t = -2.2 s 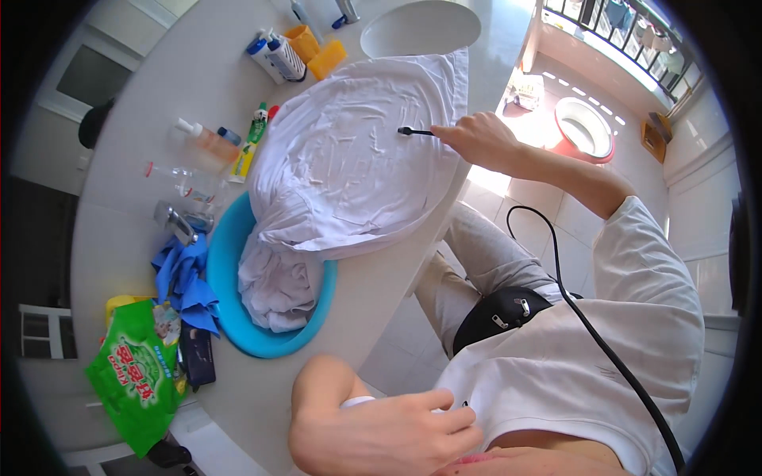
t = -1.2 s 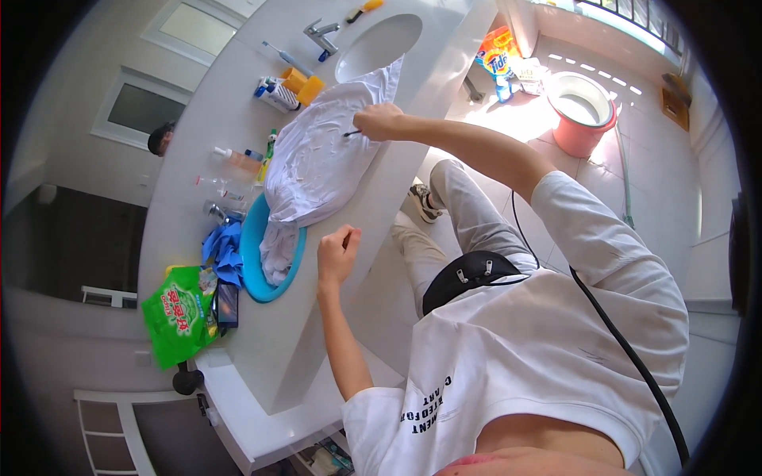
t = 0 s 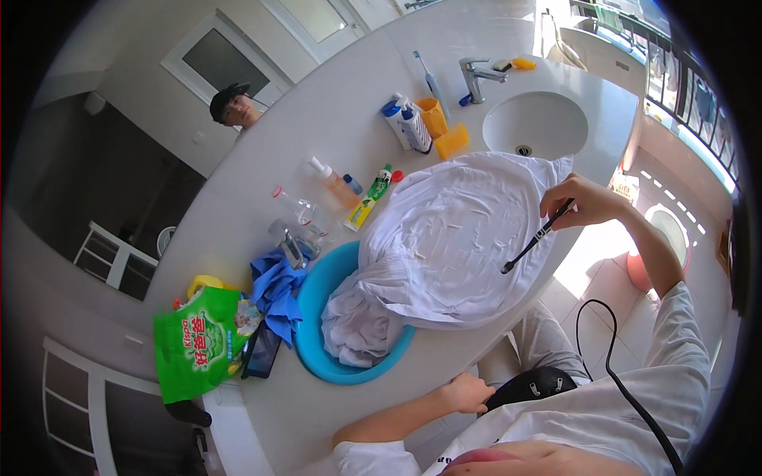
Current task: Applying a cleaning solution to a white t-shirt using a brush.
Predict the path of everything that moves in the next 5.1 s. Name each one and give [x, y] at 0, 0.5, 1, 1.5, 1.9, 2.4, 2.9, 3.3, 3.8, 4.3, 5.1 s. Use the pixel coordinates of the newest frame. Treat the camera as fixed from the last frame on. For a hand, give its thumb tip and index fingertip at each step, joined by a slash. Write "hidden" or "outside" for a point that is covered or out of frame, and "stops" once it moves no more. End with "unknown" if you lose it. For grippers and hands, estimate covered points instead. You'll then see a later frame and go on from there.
black toothbrush: [538, 236] [537, 265] [519, 266] [497, 292] [494, 278] [501, 258] [511, 256] [512, 261] [512, 259] [513, 262] [521, 244]
left hand: [482, 409]/[485, 395] [480, 413]/[489, 399] [482, 412]/[490, 394] [484, 409]/[490, 390] [485, 409]/[491, 391] [481, 405]/[489, 388] [481, 406]/[488, 391] [481, 404]/[492, 393] [478, 406]/[478, 398] [485, 403]/[492, 394] [497, 393]/[496, 389]
right hand: [555, 226]/[547, 215] [559, 284]/[551, 268] [530, 293]/[529, 277] [487, 346]/[490, 336] [477, 339]/[494, 324] [482, 317]/[500, 311] [501, 309]/[522, 306] [499, 315]/[525, 311] [501, 315]/[524, 310] [502, 320]/[526, 312] [510, 313]/[531, 305]

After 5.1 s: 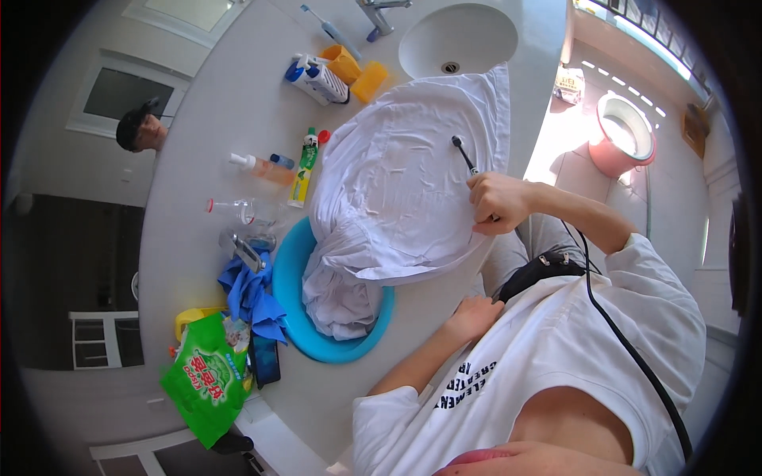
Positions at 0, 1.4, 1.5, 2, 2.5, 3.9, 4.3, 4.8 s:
black toothbrush: [473, 170] [462, 201] [461, 207] [467, 195] [466, 189] [464, 202] [458, 223] [441, 216]
right hand: [481, 244]/[501, 230] [469, 268]/[493, 255] [468, 267]/[491, 253] [471, 262]/[495, 250] [470, 259]/[494, 243] [469, 281]/[491, 261] [464, 289]/[485, 266] [451, 273]/[472, 254]

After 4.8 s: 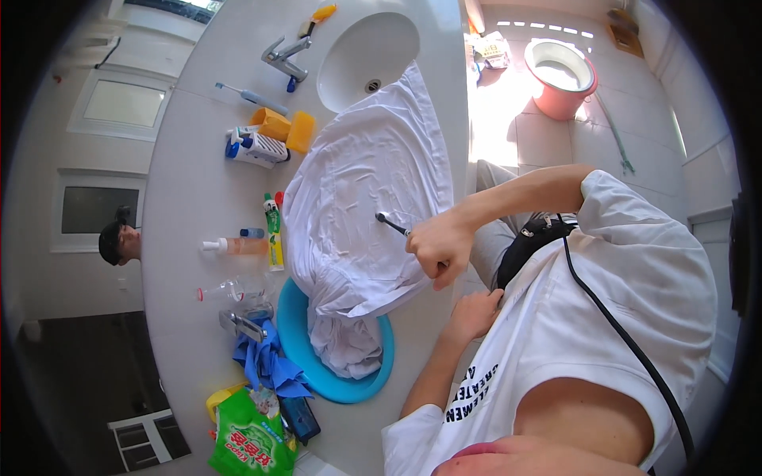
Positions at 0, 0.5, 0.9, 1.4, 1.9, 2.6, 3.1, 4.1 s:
black toothbrush: [406, 232] [393, 238] [397, 265] [379, 271] [361, 271] [373, 266] [368, 261] [372, 253]
left hand: [497, 307]/[497, 297] [502, 310]/[501, 296] [509, 312]/[503, 298] [513, 317]/[502, 305] [513, 314]/[502, 301] stops
right hand: [435, 282]/[449, 256] [434, 299]/[447, 274] [429, 297]/[441, 272] [430, 319]/[422, 291] [420, 328]/[411, 295] [427, 312]/[428, 283] [417, 301]/[415, 269] [419, 303]/[418, 273]

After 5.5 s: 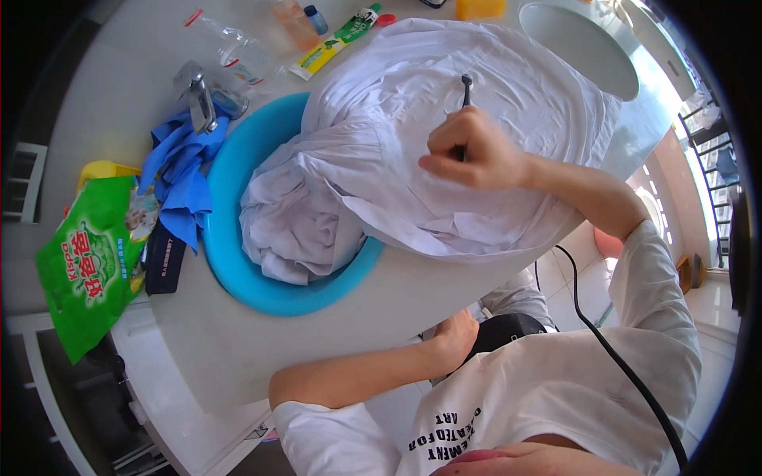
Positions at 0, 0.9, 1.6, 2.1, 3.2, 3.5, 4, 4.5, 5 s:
black toothbrush: [466, 107] [462, 119] [437, 155] [443, 151] [438, 157] [439, 158] [442, 154] [451, 162] [438, 163]
right hand: [432, 177]/[463, 171] [433, 210]/[472, 198] [436, 246]/[470, 228] [432, 243]/[465, 228] [441, 252]/[473, 231] [441, 253]/[474, 230] [443, 258]/[479, 231] [449, 283]/[479, 253] [442, 272]/[476, 242]

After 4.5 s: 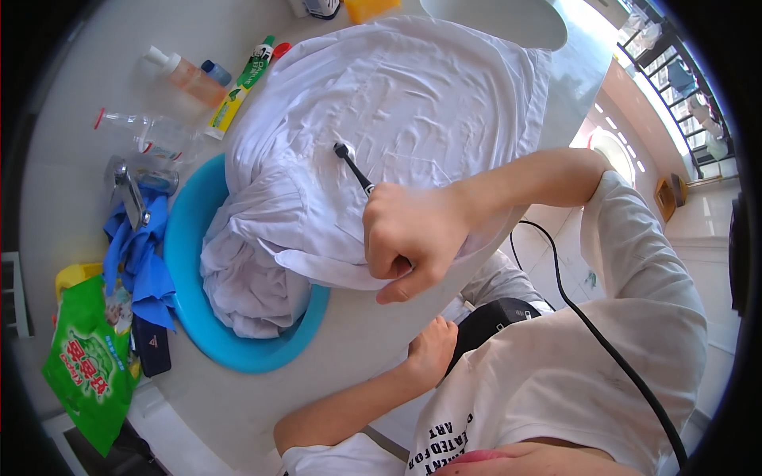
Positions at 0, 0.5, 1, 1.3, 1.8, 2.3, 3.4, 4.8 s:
black toothbrush: [369, 188] [357, 193] [361, 199] [360, 169] [363, 192] [363, 209] [371, 199] [384, 128]
right hand: [400, 312]/[425, 271] [391, 301]/[418, 262] [391, 278]/[415, 244] [375, 257]/[406, 228] [387, 284]/[410, 256] [387, 287]/[418, 256] [393, 304]/[421, 271] [329, 214]/[391, 211]

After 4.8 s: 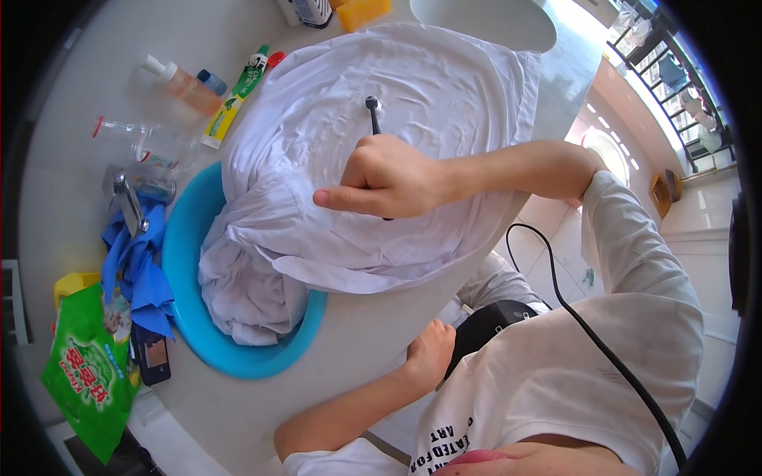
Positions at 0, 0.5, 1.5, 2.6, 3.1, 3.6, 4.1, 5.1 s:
black toothbrush: [376, 133] [368, 159] [384, 117] [357, 207] [363, 189] [359, 212] [355, 206] [354, 170]
right hand: [324, 219]/[385, 215] [343, 255]/[386, 236] [329, 200]/[369, 196] [381, 295]/[412, 252] [378, 289]/[406, 256] [372, 295]/[402, 262] [354, 287]/[389, 257] [346, 261]/[382, 244]

